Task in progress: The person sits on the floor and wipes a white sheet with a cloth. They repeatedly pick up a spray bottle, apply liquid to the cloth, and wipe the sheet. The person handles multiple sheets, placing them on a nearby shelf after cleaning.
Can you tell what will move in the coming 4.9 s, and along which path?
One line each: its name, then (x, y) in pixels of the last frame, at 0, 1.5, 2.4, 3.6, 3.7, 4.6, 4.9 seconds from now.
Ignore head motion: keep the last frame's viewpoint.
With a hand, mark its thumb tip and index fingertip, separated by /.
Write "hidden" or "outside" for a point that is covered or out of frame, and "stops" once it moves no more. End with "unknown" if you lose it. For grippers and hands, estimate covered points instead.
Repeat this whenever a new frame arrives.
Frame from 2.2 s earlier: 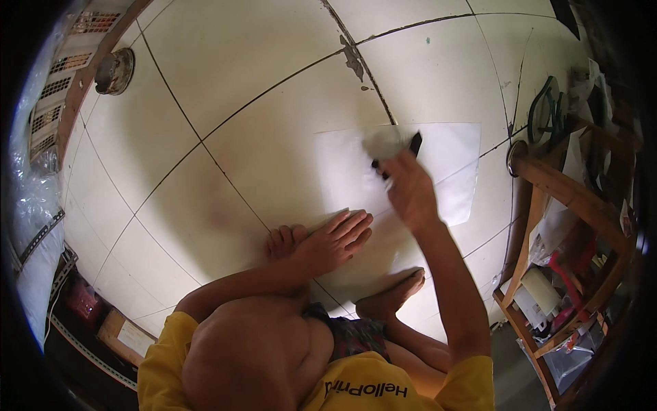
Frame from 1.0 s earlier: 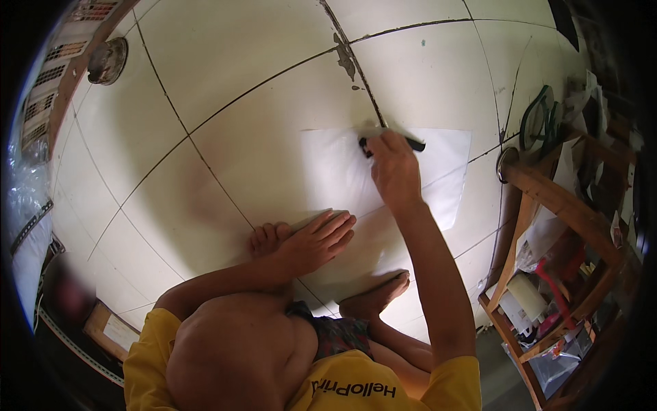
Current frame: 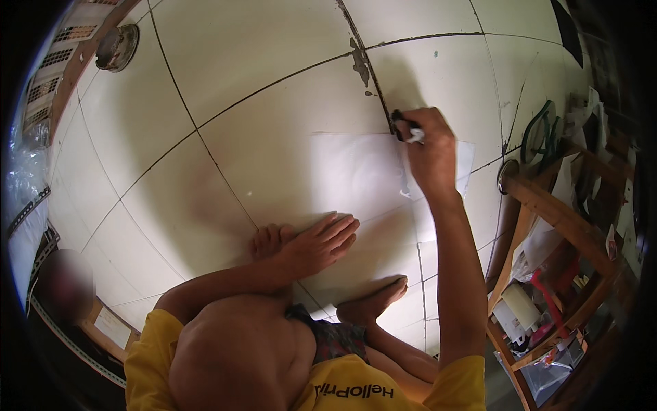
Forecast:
translucent white sheet: (388, 187) (393, 197) (393, 197) (393, 200) (393, 196) (358, 156) (359, 162)
black and white wiping cloth: (404, 126) (336, 254) (330, 253) (336, 271) (333, 274) (356, 256) (369, 254)
left hand: (337, 256)/(349, 236) (322, 243)/(328, 245) (322, 242)/(325, 235) (430, 188)/(443, 188) (431, 176)/(443, 176) (317, 146)/(320, 120) (311, 170)/(312, 143)
right hand: (407, 130)/(405, 119) (345, 251)/(342, 241) (329, 254)/(331, 251) (328, 268)/(331, 266) (324, 270)/(328, 266) (354, 249)/(354, 245) (365, 247)/(364, 242)

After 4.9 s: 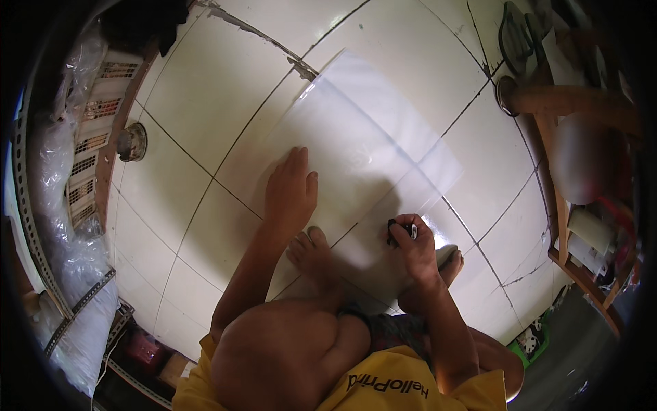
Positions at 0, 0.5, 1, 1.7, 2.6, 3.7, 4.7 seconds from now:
black and white wiping cloth: (399, 231) (387, 224) (377, 217) (368, 218) (377, 210) (373, 215) (408, 218)
left hand: (312, 173)/(304, 151) (350, 253)/(354, 229) (361, 255)/(363, 227) (361, 252)/(357, 235) (361, 252)/(365, 227) (360, 252)/(365, 227) (362, 260)/(366, 232)
right hand: (392, 226)/(392, 222) (379, 222)/(382, 215) (372, 216)/(375, 211) (364, 215)/(369, 212) (373, 205)/(379, 205) (368, 207)/(375, 208) (407, 207)/(408, 202)

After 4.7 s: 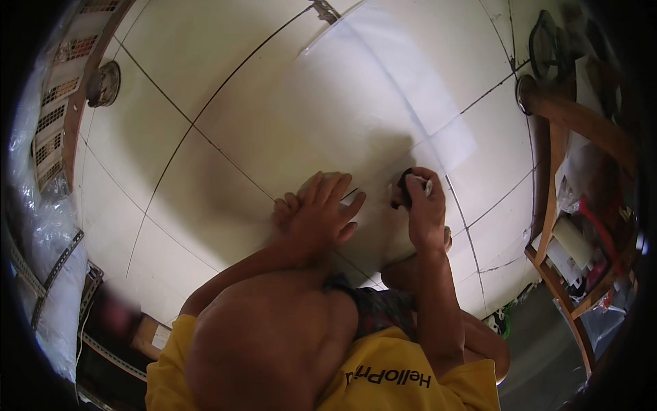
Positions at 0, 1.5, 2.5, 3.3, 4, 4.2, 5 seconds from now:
translucent white sheet: (370, 116) (372, 104) (372, 101) (369, 106) stops
black and white wiping cloth: (409, 188) (370, 180) (383, 180) (376, 179) stops
left hand: (352, 226)/(362, 196) (396, 141)/(395, 141) (395, 137)/(397, 141) (397, 143)/(399, 146) stops
right hand: (410, 176)/(410, 170) (369, 178)/(372, 173) (382, 179)/(384, 175) (375, 182)/(376, 170) (371, 178)/(374, 169) stops

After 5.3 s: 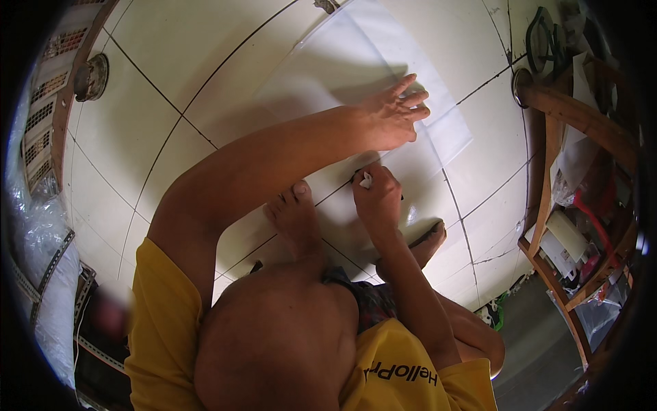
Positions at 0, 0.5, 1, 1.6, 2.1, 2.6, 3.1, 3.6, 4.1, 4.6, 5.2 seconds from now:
translucent white sheet: (360, 97) (359, 103) (377, 111) stops
black and white wiping cloth: (363, 180) (339, 237) (338, 245) (354, 227) (352, 222) (344, 235) (328, 257) (332, 246) (333, 239) (331, 238) (337, 244)
left hand: (395, 133)/(394, 136) (391, 128)/(404, 135) (318, 185)/(325, 173) (336, 207)/(340, 196) (341, 216)/(343, 210) (331, 222)/(330, 221) (326, 257)/(325, 250) (326, 250)/(325, 242) (331, 235)/(329, 229) (328, 227)/(326, 224) (315, 262)/(316, 260)
right hand: (362, 176)/(364, 173) (329, 237)/(332, 233) (329, 247)/(331, 240) (342, 227)/(343, 218) (348, 219)/(349, 203) (347, 240)/(349, 219) (325, 259)/(324, 244) (332, 245)/(334, 236) (342, 245)/(340, 230) (334, 243)/(335, 233) (333, 246)/(337, 225)

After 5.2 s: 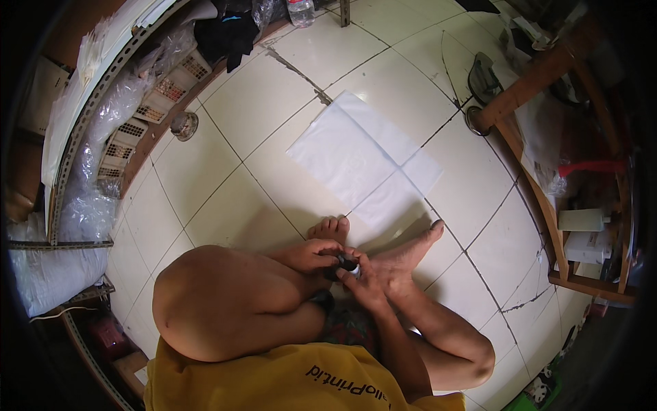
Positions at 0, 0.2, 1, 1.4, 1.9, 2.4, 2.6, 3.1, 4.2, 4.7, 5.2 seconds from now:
translucent white sheet: (362, 157) (362, 157) (362, 157) (362, 157) (362, 157) (362, 157) (362, 157) (362, 157) (356, 156) (330, 159) (326, 158)
black and white wiping cloth: (342, 266) (341, 265) (347, 266) (346, 266) (346, 263) (342, 264) (345, 266) (349, 266) (397, 263) (396, 262) (390, 258)
left hand: (321, 277)/(323, 279) (317, 278)/(318, 280) (322, 272)/(323, 275) (332, 260)/(333, 263) (331, 254)/(334, 251) (334, 261)/(339, 256) (335, 261)/(340, 258) (335, 253)/(340, 250) (297, 147)/(295, 143) (267, 148)/(267, 139) (271, 146)/(267, 130)
right hand: (339, 269)/(344, 254) (339, 274)/(340, 256) (344, 267)/(350, 269) (344, 266)/(345, 260) (347, 264)/(346, 256) (345, 270)/(343, 260) (344, 268)/(344, 264) (348, 267)/(351, 265) (404, 255)/(409, 253) (406, 262)/(406, 248) (400, 261)/(402, 244)

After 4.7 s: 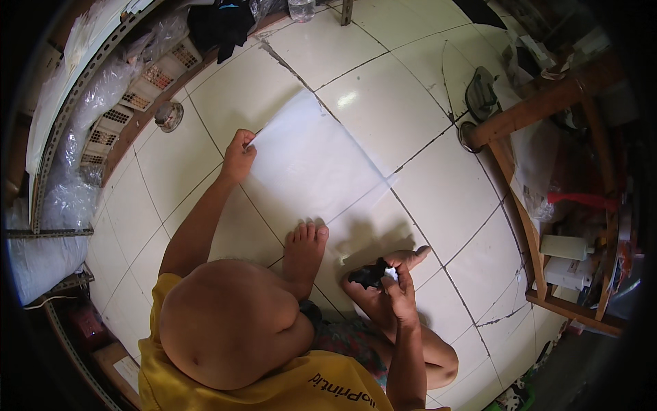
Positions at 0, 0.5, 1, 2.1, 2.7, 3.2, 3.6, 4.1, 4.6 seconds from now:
translucent white sheet: (314, 164) (311, 163) (306, 157) (297, 168) (298, 166) (299, 167) (298, 172) stops
black and white wiping cloth: (374, 275) (368, 271) (392, 220) (332, 131) (335, 139) (325, 138) (312, 123) (302, 130) (419, 161)
left hand: (251, 147)/(252, 138) (256, 145)/(252, 127) (310, 190)/(311, 170) (332, 234)/(333, 209) (332, 237)/(335, 211) (333, 238)/(335, 213) (336, 242)/(337, 215) (338, 246)/(339, 216) (285, 149)/(277, 132)
right hand: (384, 276)/(385, 262) (378, 275)/(381, 258) (391, 212)/(398, 215) (334, 133)/(330, 128) (340, 139)/(336, 136) (329, 133)/(326, 132) (316, 119)/(314, 116) (307, 128)/(304, 124) (429, 162)/(431, 161)

